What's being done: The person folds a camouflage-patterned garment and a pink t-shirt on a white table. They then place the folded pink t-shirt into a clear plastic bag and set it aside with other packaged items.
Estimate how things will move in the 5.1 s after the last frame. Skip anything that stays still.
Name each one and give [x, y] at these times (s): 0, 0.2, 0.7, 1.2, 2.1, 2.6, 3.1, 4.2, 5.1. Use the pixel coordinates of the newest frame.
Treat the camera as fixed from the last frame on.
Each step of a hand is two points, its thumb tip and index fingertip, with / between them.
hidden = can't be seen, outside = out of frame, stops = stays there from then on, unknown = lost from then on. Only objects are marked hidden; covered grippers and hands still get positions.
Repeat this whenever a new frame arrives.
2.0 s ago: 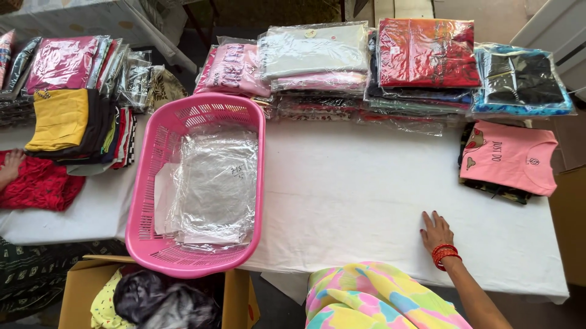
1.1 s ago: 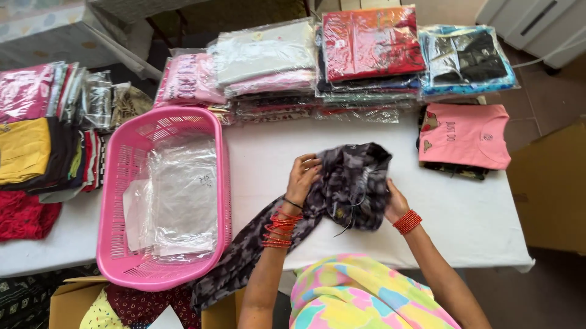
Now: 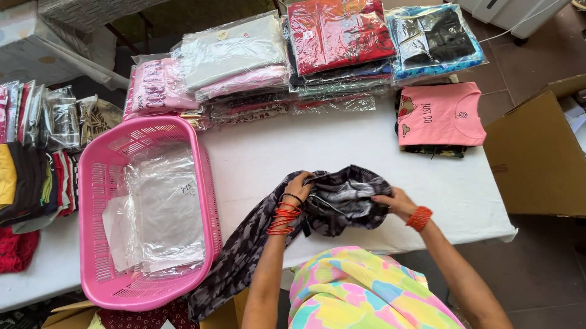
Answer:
grey-black camouflage pants: [328, 201] [336, 193] [352, 134] [289, 201] stops
pink printed t-shirt: [440, 115] [440, 115] [440, 115] [440, 115] [444, 124] [446, 126] [378, 181] [351, 192] [354, 189]
left hand: [313, 182]/[311, 173] [317, 171]/[316, 168] [363, 87]/[379, 70] [366, 169]/[363, 164] [409, 122]/[399, 122] [418, 127]/[409, 125] [349, 185]/[344, 177] [318, 175]/[316, 165] [337, 190]/[338, 188]
right hand: [373, 202]/[369, 197] [387, 195]/[385, 190] [485, 117]/[474, 109] [417, 208]/[409, 200] [435, 175]/[430, 176] [441, 158]/[419, 156] [435, 167]/[411, 160] [375, 203]/[377, 192] [377, 194]/[377, 186]

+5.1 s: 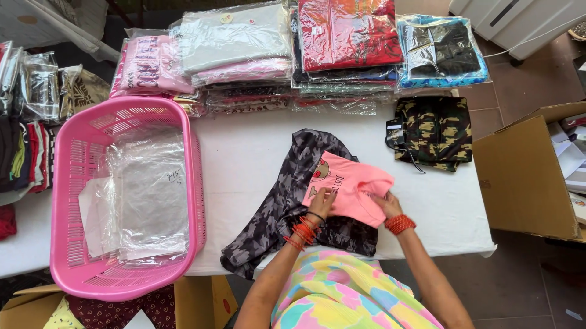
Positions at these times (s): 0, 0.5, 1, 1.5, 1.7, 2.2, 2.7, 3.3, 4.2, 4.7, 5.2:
grey-black camouflage pants: [288, 203] [288, 203] [288, 203] [288, 203] [288, 203] [288, 203] [310, 200] [279, 221] [272, 217] stops
pink printed t-shirt: [349, 188] [343, 180] [336, 203] [338, 204] [341, 204] [355, 194] [423, 220] [400, 212] [368, 213] [372, 214] [404, 209]
clear plastic bag: [152, 195] [152, 195] [152, 195] [152, 195] [152, 195] [152, 195] [152, 195] [152, 195] [145, 195] [145, 179] [315, 156]
left hand: [333, 189]/[334, 186] [305, 170]/[337, 173] [322, 218]/[322, 209] [322, 219]/[322, 203] [324, 220]/[320, 201] [367, 230]/[369, 214] [347, 195]/[367, 182] [291, 229]/[290, 222] [187, 200]/[171, 192] [137, 198]/[136, 199] [313, 196]/[323, 190]
right hand: [372, 195]/[372, 187] [349, 206]/[333, 196] [360, 217]/[362, 208] [356, 210]/[360, 214] [366, 206]/[366, 205] [369, 202]/[361, 207] [425, 220]/[425, 214] [404, 213]/[404, 209] [371, 216]/[374, 211] [375, 218]/[377, 215] [406, 215]/[408, 211]

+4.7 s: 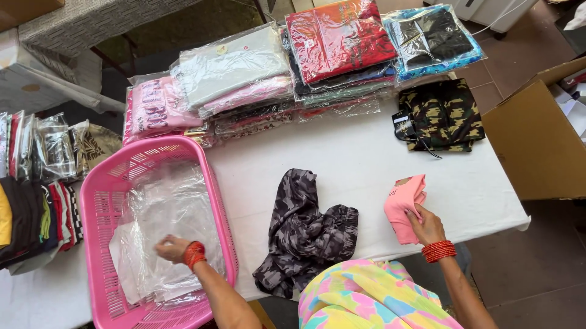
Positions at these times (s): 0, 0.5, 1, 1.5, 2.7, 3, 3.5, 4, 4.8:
pink printed t-shirt: [405, 208] [435, 197] [462, 199] [457, 197] [444, 176] [434, 173] [421, 175] [421, 187] [426, 194]
clear plastic bag: [174, 215] [336, 162] [356, 171] [351, 163] [381, 154] [355, 155] [346, 156] [358, 157] [360, 155]
left hand: [170, 235]/[169, 235] [341, 202]/[350, 194] [351, 174]/[353, 166] [368, 196]/[376, 188] [384, 203]/[396, 202] [389, 195]/[391, 190] [384, 194]/[395, 175] [382, 186]/[393, 169] [390, 188]/[404, 173]
right hand: [408, 212]/[409, 208] [439, 203]/[439, 199] [463, 202]/[464, 198] [457, 205]/[457, 202] [456, 202]/[446, 185] [465, 200]/[445, 187] [456, 205]/[436, 197] [460, 214]/[439, 203] [454, 216]/[438, 204]

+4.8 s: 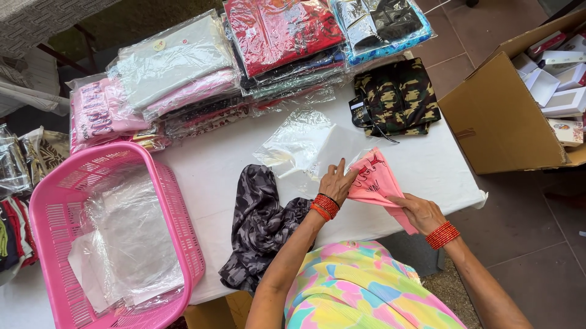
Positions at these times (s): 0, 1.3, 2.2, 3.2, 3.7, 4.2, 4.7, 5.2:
pink printed t-shirt: [377, 186] [398, 202] [376, 185] [371, 200] [378, 184] [375, 187] [359, 198] [361, 204]
clear plastic bag: [311, 151] [311, 150] [320, 144] [324, 159] [326, 154] [322, 157] [320, 167] [324, 168]
left hand: [344, 181]/[356, 165] [333, 181]/[345, 150] [341, 184]/[356, 151] [352, 201]/[376, 170] [347, 191]/[373, 164] [341, 192]/[358, 157] [352, 208]/[372, 179] [354, 214]/[381, 190]
right hand: [403, 205]/[389, 195] [417, 205]/[408, 193] [392, 193]/[379, 192] [375, 203]/[367, 195] [391, 195]/[379, 186] [379, 192]/[363, 191] [373, 209]/[368, 204] [371, 202]/[365, 199]

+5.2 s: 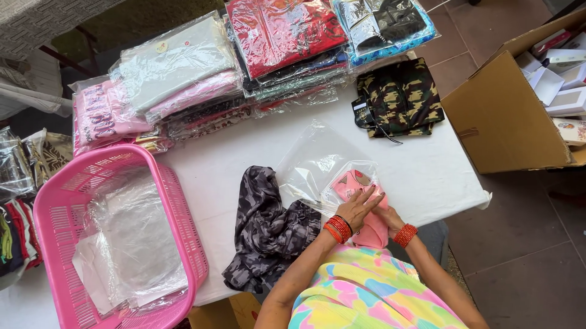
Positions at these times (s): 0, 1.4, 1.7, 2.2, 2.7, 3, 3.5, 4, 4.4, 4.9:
pink printed t-shirt: [363, 206] [341, 170] [336, 160] [334, 152] [339, 141] [333, 142] [332, 139] [324, 150] [322, 152] [323, 157]
clear plastic bag: [327, 170] [331, 161] [333, 160] [333, 157] [337, 146] [336, 146] [335, 148] [332, 156] [330, 155] [331, 164]
left hand: [358, 217]/[384, 192] [363, 207]/[387, 193] [365, 208]/[382, 197] [371, 215]/[376, 210] [372, 203]/[376, 185] [372, 203]/[377, 186] [370, 206]/[376, 187] [368, 208]/[377, 190] [364, 214]/[379, 190] [363, 224]/[382, 200]
right hand: [375, 204]/[368, 201] [358, 164]/[349, 162] [355, 163]/[353, 155] [366, 162]/[365, 148] [364, 163]/[373, 147] [351, 174]/[370, 159] [354, 153]/[360, 146] [351, 164]/[355, 148] [334, 178]/[333, 159] [326, 178]/[318, 162]

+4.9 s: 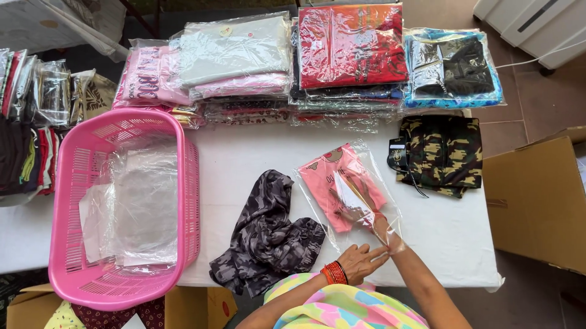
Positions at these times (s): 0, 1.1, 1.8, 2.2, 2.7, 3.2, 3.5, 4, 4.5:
pink printed t-shirt: [341, 186] [344, 187] [340, 191] [339, 195] [332, 196] [304, 207] [304, 213] [319, 227] [333, 207]
clear plastic bag: [346, 196] [352, 202] [344, 194] [341, 195] [334, 196] [304, 209] [304, 215] [317, 228] [334, 215]
left hand: [360, 270]/[387, 253] [329, 236]/[325, 209] [321, 232]/[324, 220] [318, 243]/[323, 224] [291, 217]/[291, 216] [274, 225]/[281, 223] [292, 222]/[288, 221] [288, 241]/[296, 220] [288, 195]/[295, 195]
right hand: [337, 208]/[334, 189] [426, 229]/[429, 219] [397, 224]/[390, 208] [389, 236]/[382, 216] [384, 227]/[384, 221] [315, 251]/[314, 238] [305, 267]/[305, 260] [359, 219]/[359, 210] [370, 211]/[365, 201]

